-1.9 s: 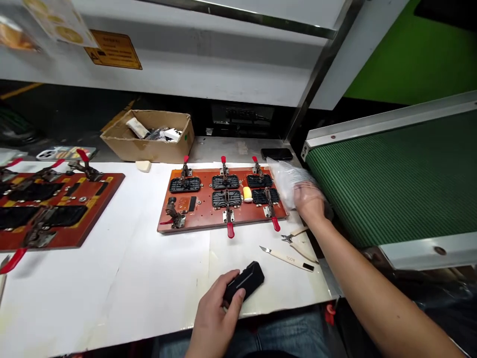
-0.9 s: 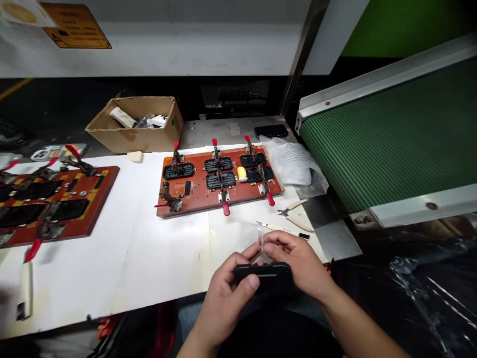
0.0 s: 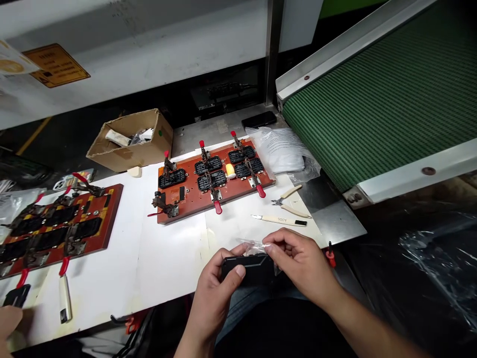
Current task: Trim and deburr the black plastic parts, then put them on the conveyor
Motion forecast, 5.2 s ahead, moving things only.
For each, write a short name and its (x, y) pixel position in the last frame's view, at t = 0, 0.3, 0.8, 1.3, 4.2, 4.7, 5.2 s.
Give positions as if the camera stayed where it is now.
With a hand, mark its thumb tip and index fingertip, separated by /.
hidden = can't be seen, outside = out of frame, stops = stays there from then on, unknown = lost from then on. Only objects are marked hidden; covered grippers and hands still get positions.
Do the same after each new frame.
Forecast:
black plastic part: (249, 270) (237, 257) (235, 255) (253, 243) hidden hidden hidden
small clear plastic bag: (250, 249) (241, 243) (244, 242) (250, 245) hidden hidden hidden
black plastic part: hidden hidden hidden hidden outside (399, 120) (282, 195)
left hand: (241, 263)/(236, 267) (234, 253)/(231, 256) (227, 259)/(227, 254) (242, 263)/(231, 238) unknown
right hand: (265, 244)/(262, 246) (258, 259)/(250, 254) (247, 277)/(234, 260) (259, 284)/(250, 273) outside unknown

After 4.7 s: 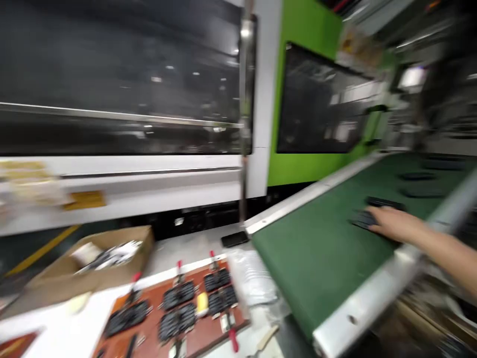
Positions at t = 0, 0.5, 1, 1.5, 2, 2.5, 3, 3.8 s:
black plastic part: (331, 262) (263, 347) outside outside outside outside outside outside

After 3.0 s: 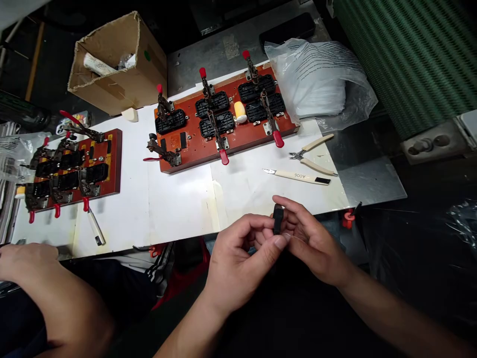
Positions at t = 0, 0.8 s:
black plastic part: (278, 220) (281, 230)
left hand: (286, 238)/(279, 227) (260, 235)/(267, 226)
right hand: (279, 235)/(273, 199) (292, 233)/(287, 220)

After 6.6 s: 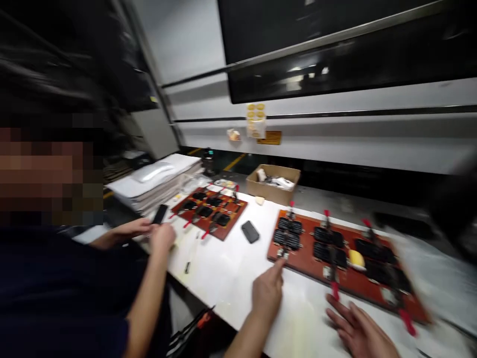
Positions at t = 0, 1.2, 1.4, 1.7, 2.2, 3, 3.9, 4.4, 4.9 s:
left hand: (279, 278)/(285, 264) (272, 268)/(274, 257) (272, 268)/(274, 257) (271, 269)/(275, 258) (271, 270)/(275, 259) (271, 270)/(275, 259) (272, 268)/(275, 258) (272, 268)/(273, 258) (312, 241)/(315, 235)
right hand: (346, 306)/(342, 309) (376, 295)/(385, 307) (435, 303)/(434, 314) (370, 310)/(384, 328) (361, 306)/(373, 313) (395, 311)/(409, 315) (368, 293)/(368, 300) (346, 299)/(348, 308) (320, 323)/(323, 324)

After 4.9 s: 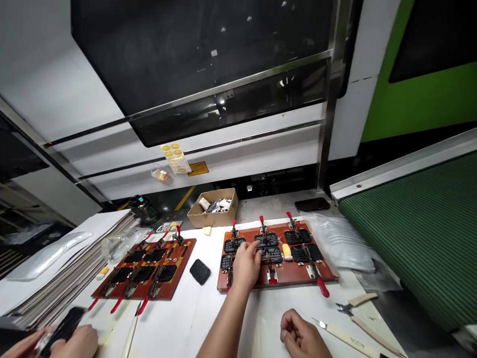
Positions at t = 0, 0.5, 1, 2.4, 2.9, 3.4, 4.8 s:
black plastic part: (270, 256) (226, 250) outside outside outside outside outside
beige-handled flush cutters: (356, 312) (356, 312) (356, 312) hidden (337, 353) outside (330, 346)
left hand: (257, 254)/(260, 247) (222, 250)/(218, 245) outside/(314, 356) outside/(287, 346) outside/(304, 355) outside/(274, 336) outside/(256, 339)
right hand: (280, 337)/(283, 336) (281, 321)/(282, 320) outside unknown

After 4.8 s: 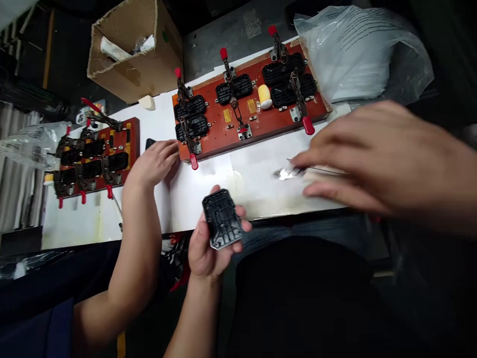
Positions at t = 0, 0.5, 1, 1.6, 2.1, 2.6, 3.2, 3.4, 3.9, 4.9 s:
black plastic part: (222, 219) (242, 214) hidden outside (274, 205) (275, 207) (277, 208) (277, 209) (279, 211) (294, 225)
beige-handled flush cutters: (306, 173) (352, 136) stops
cream-handled craft knife: (306, 161) (306, 161) (290, 184) (287, 183) (307, 218) (297, 222) (296, 222) (296, 222) (297, 220) (340, 197)
left hand: (207, 219)/(219, 189) (257, 230)/(231, 184) unknown
right hand: (306, 195)/(287, 167) (321, 159)/(318, 146) (302, 182)/(294, 184) (303, 184)/(288, 178) (312, 226)/(293, 211) (303, 224)/(288, 211) (304, 224)/(289, 213) (304, 225)/(289, 214) (305, 222)/(290, 211) (313, 203)/(312, 201)

